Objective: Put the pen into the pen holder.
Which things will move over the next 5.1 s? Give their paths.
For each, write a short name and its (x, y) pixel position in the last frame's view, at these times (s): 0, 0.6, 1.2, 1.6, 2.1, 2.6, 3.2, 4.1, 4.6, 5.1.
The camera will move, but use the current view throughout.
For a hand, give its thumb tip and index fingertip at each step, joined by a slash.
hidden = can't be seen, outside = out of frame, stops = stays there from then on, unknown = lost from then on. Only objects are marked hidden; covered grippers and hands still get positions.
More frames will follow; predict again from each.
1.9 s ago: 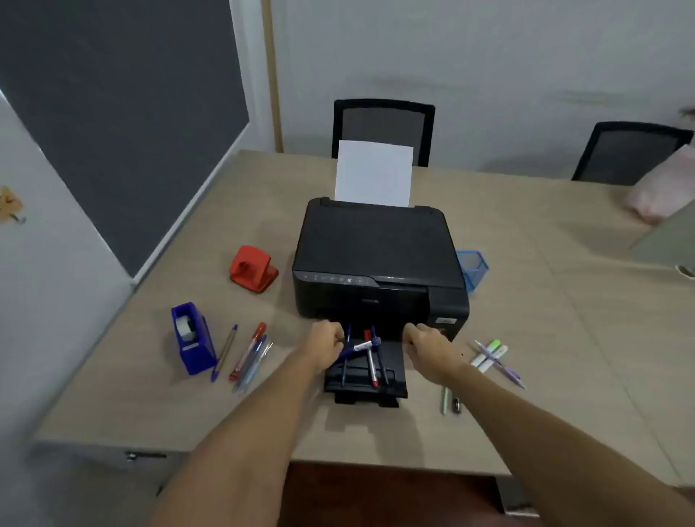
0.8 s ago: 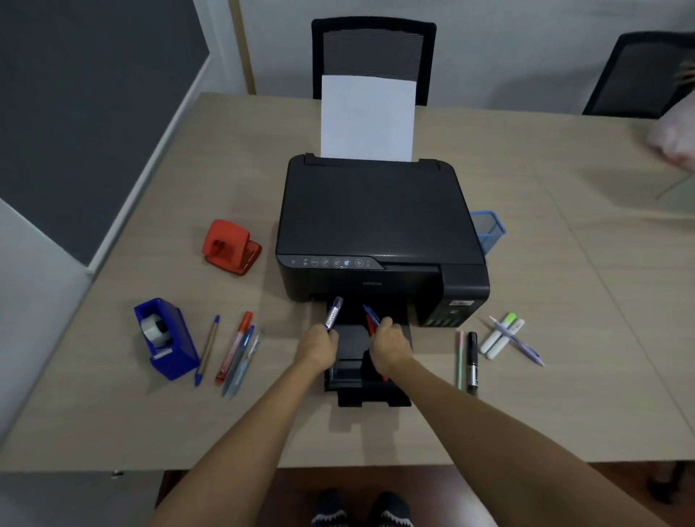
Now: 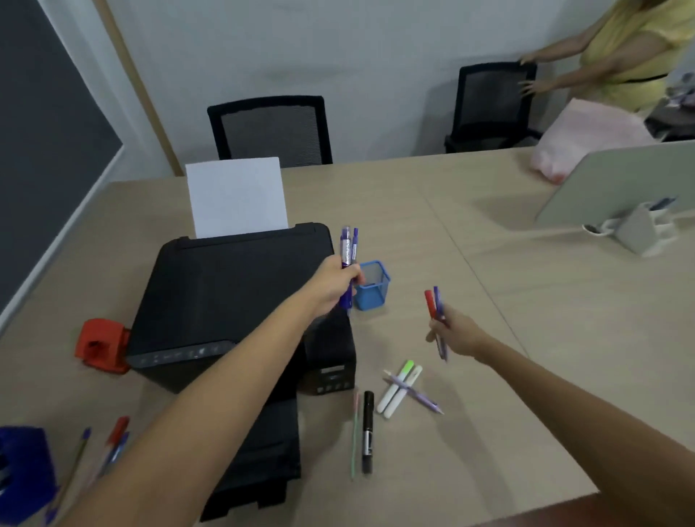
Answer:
blue marker and blue pen bunch: (347, 264) (356, 255) (365, 268) (372, 279) (372, 279) hidden hidden hidden hidden hidden
red marker and blue pen bunch: (438, 322) (390, 259) (381, 278) (381, 278) (381, 278) (381, 278) (381, 278) (381, 278) hidden hidden
thin green pen: (355, 432) (355, 432) (355, 432) (355, 432) (356, 450) (367, 251) hidden hidden hidden hidden
purple pen: (414, 392) (414, 392) (414, 392) (410, 381) (432, 349) (403, 258) (385, 274) (385, 274) hidden hidden
black marker and green highlighter bunch: (368, 431) (368, 431) (368, 431) (368, 431) (368, 431) (368, 431) (368, 431) (393, 379) (378, 250) (359, 268)
white marker pen: (403, 391) (403, 391) (403, 391) (403, 391) (403, 391) (403, 391) (403, 391) (455, 347) (421, 236) (381, 262)
left hand: (356, 270)/(362, 271) (371, 263)/(368, 255) (373, 272)/(360, 253) (373, 388)/(380, 392) (357, 409)/(355, 414) (362, 250)/(358, 251) (395, 292)/(396, 293) (402, 378)/(393, 369) (389, 244)/(390, 243) (372, 261)/(366, 260)
right hand: (433, 323)/(432, 324) (387, 264)/(389, 266) (410, 276)/(410, 275) (421, 397)/(428, 385) (455, 353)/(443, 355) (415, 247)/(416, 249) (420, 309)/(417, 311) (476, 354)/(475, 355) (429, 227)/(427, 235) (385, 253)/(385, 260)

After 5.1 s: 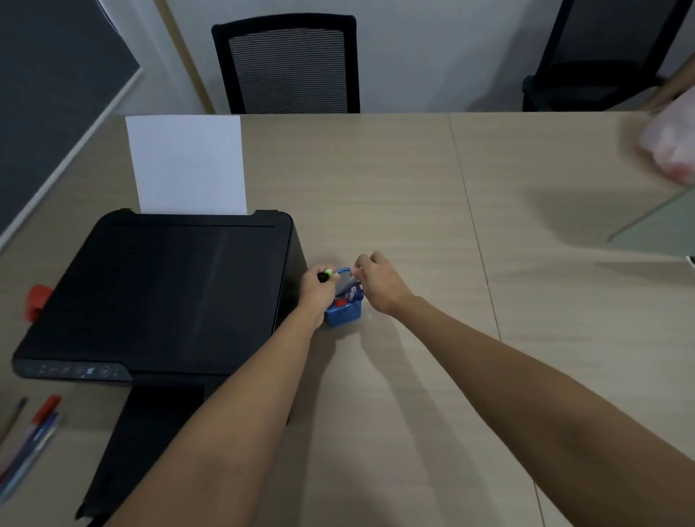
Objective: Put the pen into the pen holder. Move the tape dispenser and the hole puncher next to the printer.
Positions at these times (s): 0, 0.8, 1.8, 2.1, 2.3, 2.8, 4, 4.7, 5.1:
black marker and green highlighter bunch: (327, 278) (342, 273) stops
orange-red marker and ballpoint bunch: (33, 427) (33, 427) (33, 427) (22, 431) (11, 433) outside (289, 246) (327, 262) (329, 268)
clear blue ballpoint pens: (26, 457) (26, 457) (8, 467) (55, 470) (79, 459) (53, 456) (346, 266) (351, 277) (354, 280)
left hand: (338, 277)/(335, 271) (197, 217)/(204, 207) (1, 447)/(14, 441) (7, 430)/(11, 434) outside/(0, 430) outside (301, 247)/(306, 239) (341, 262)/(340, 263) (336, 259)/(340, 251)
right hand: (356, 269)/(359, 275) (295, 193)/(302, 207) (21, 454)/(27, 446) (52, 441)/(63, 443) (79, 439)/(85, 423) (46, 421)/(67, 413) (353, 253)/(351, 262) (344, 289)/(351, 280) (373, 277)/(360, 288)

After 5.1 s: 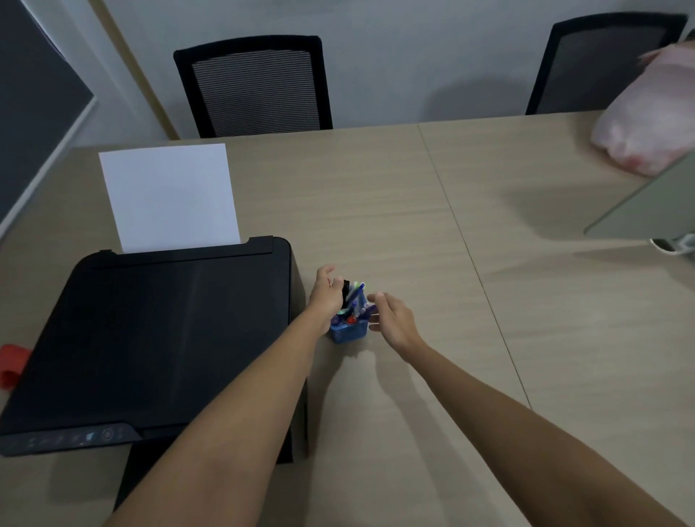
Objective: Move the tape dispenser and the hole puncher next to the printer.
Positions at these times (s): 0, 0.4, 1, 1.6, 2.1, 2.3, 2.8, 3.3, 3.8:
blue tape dispenser: outside outside outside outside outside outside outside (335, 379) (353, 398)
red hole puncher: (13, 365) (13, 365) (13, 365) (13, 365) (18, 389) outside outside (417, 291) (428, 380)
left hand: (338, 279)/(339, 270) (333, 260)/(337, 273) (69, 261)/(108, 249) outside outside outside outside (323, 462)/(309, 435) (374, 438)/(348, 425)
right hand: (379, 293)/(365, 306) (387, 290)/(377, 311) (224, 238)/(227, 264) outside outside/(41, 369) outside outside (433, 292)/(444, 286) (436, 381)/(452, 384)

